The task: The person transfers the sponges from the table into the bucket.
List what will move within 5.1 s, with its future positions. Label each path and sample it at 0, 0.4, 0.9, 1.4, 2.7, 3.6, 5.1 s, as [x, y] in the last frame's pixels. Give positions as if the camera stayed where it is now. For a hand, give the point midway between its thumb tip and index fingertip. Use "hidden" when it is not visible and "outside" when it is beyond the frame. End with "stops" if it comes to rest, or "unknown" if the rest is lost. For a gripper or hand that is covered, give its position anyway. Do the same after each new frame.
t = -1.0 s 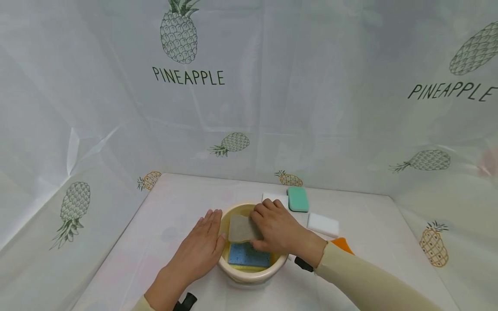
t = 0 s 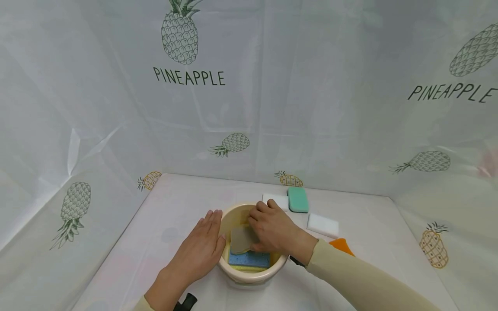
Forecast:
right hand: [251, 237] [253, 236] [253, 245] [251, 246] [247, 241] [251, 225] [301, 199]

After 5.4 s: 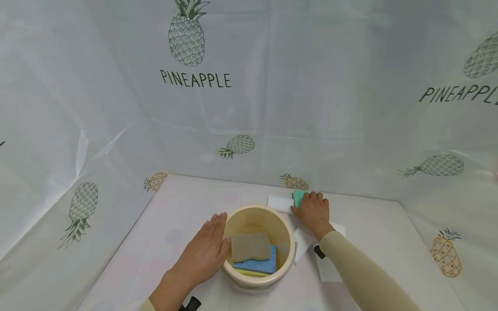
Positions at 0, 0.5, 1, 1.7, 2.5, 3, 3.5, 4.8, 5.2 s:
green sponge: [300, 199] [304, 199] [304, 200] [304, 197] [294, 197] [280, 197] [259, 215] [249, 238] [250, 238]
right hand: [303, 207] [312, 209] [312, 210] [315, 204] [304, 201] [292, 201] [269, 218] [257, 239] [256, 241]

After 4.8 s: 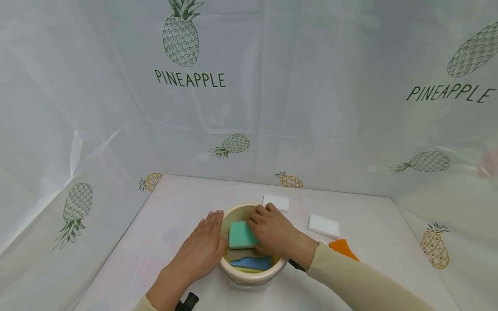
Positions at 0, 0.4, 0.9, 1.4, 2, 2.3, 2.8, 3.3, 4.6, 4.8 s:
white sponge: [323, 259] [323, 259] [323, 259] [323, 259] [323, 259] [323, 259] [323, 259] [320, 255] [314, 220] [295, 208]
right hand: [253, 236] [252, 238] [281, 208] [317, 213] [339, 233] [346, 242] [337, 250] [330, 270] [326, 230] [309, 216]

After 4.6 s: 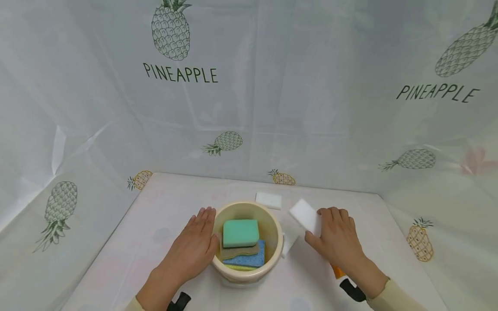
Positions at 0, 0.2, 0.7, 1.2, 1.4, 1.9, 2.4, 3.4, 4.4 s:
white sponge: [307, 217] [288, 205] [246, 214] [239, 225] stops
right hand: [318, 227] [302, 213] [257, 219] [245, 229] [245, 230] [246, 232] [246, 232] [249, 221] [317, 200]

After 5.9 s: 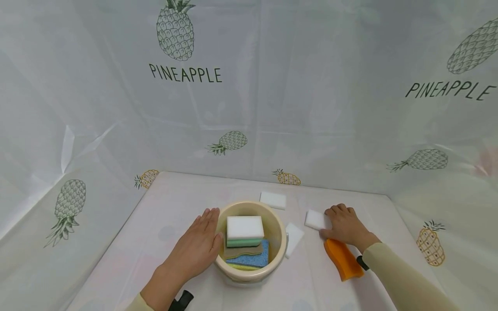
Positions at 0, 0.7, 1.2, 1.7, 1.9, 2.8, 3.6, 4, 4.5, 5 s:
white sponge: [318, 220] [312, 205] [297, 196] [261, 202] [249, 210] [244, 224] stops
right hand: [327, 226] [321, 211] [304, 201] [269, 206] [257, 214] [249, 228] [263, 213] [297, 210] [304, 227] [296, 234]

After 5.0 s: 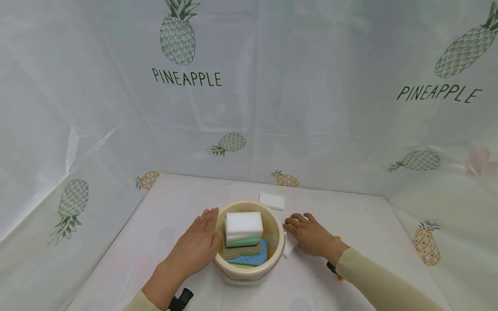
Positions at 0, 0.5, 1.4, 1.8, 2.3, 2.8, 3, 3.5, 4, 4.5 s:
white sponge: [290, 241] [294, 237] [273, 206] [247, 235] [244, 239] [245, 242] [246, 244] [243, 260] stops
right hand: [294, 234] [299, 237] [285, 212] [259, 238] [255, 243] [256, 246] [257, 248] [259, 249] [259, 247] [260, 238]

